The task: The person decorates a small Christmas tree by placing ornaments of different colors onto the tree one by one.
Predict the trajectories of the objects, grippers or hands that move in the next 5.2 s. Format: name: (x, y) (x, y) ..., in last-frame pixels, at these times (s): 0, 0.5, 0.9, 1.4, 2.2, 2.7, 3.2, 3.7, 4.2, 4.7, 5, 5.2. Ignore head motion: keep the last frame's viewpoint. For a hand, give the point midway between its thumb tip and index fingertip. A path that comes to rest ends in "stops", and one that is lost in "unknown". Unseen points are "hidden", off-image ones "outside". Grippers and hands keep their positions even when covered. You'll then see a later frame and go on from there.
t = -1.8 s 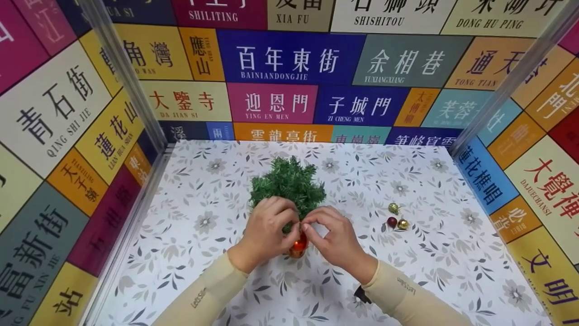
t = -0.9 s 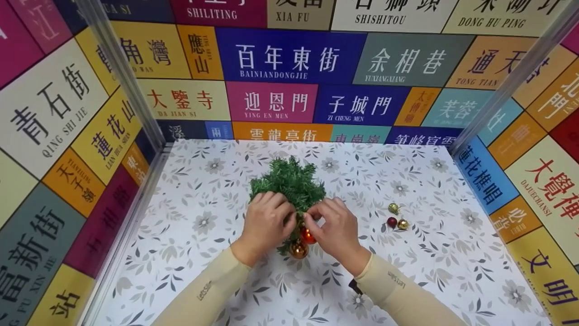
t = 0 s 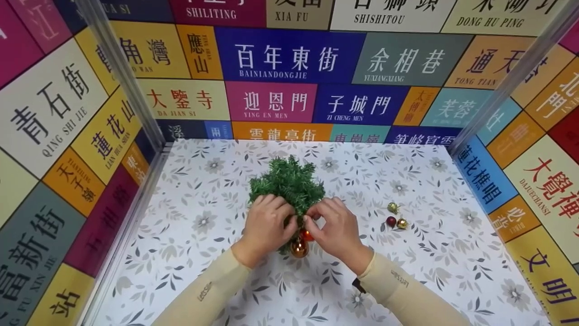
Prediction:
shiny bright red ball ornament: (307, 235) (309, 231) (309, 231) (309, 231) (309, 231) (309, 231) (309, 231) (306, 232) (298, 236) (292, 238) (288, 239) (287, 239)
left hand: (298, 210) (291, 203) (293, 206) (293, 207) (293, 207) (294, 207) (294, 206) (292, 207) (287, 207) (284, 206) stops
right hand: (314, 212) (321, 211) (336, 218) (360, 224) (409, 219) stops

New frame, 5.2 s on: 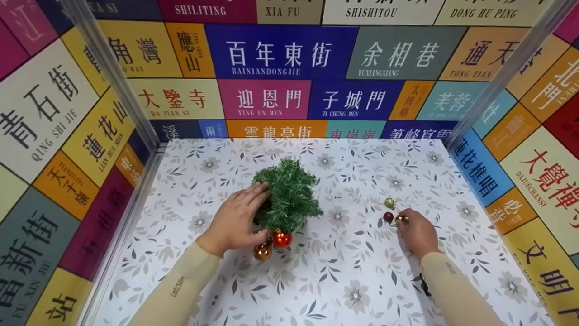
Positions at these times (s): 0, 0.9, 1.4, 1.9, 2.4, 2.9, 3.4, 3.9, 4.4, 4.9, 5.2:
shiny bright red ball ornament: (282, 238) (278, 240) (243, 224) (243, 224) (243, 224) (243, 224) (243, 224) (243, 224) (243, 224) (243, 224) hidden
small shiny gold ball ornament: (401, 219) (402, 218) (395, 209) (349, 218) (317, 232) (308, 236) (307, 237) (304, 235) (299, 231) stops
left hand: (276, 205) (274, 205) (274, 205) (276, 202) (293, 219) (299, 220) (299, 222) (306, 222) (297, 221) (293, 217) (293, 214)
right hand: (403, 214) (405, 213) (397, 205) (355, 214) (324, 228) (315, 233) (314, 233) (308, 231) (309, 227) (305, 218) (304, 214)

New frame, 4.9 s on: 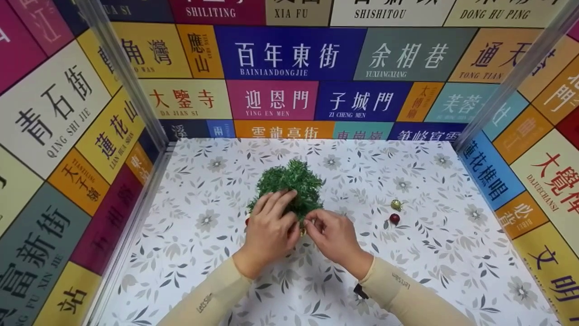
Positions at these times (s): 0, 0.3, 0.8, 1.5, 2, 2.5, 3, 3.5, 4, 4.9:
right hand: (311, 218) (310, 214) (310, 221) (313, 221) (330, 228) (355, 233) (386, 219) (405, 215) (398, 215) (398, 216)

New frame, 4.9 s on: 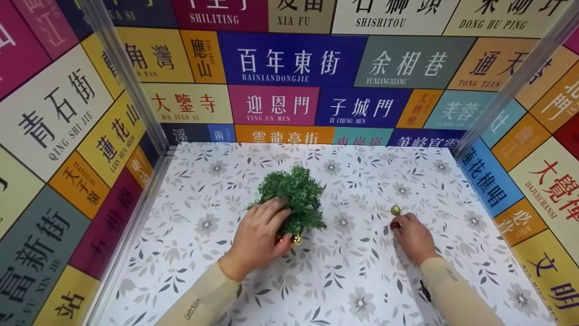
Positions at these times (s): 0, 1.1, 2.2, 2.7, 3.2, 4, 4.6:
small shiny gold ball ornament: (297, 239) (289, 242) (281, 241) (280, 243) (280, 243) (280, 243) hidden
small dark red ball ornament: (394, 225) (396, 225) (396, 224) (396, 224) (397, 224) (338, 228) (312, 241)
left hand: (296, 216) (286, 217) (278, 216) (278, 216) (279, 218) (299, 224) (310, 227)
right hand: (398, 222) (398, 222) (399, 222) (399, 220) (402, 218) (344, 224) (322, 238)

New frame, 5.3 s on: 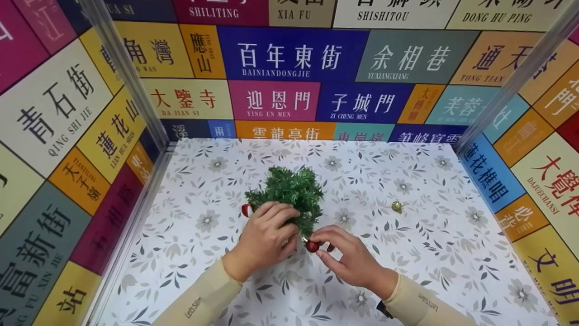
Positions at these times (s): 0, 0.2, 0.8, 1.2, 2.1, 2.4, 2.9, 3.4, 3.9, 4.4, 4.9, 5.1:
small dark red ball ornament: (312, 245) (310, 246) (307, 247) (303, 248) (298, 235) stops
right hand: (321, 240) (319, 241) (311, 238) (309, 236) (311, 225) (313, 222) (310, 224) (310, 222) (314, 218) stops

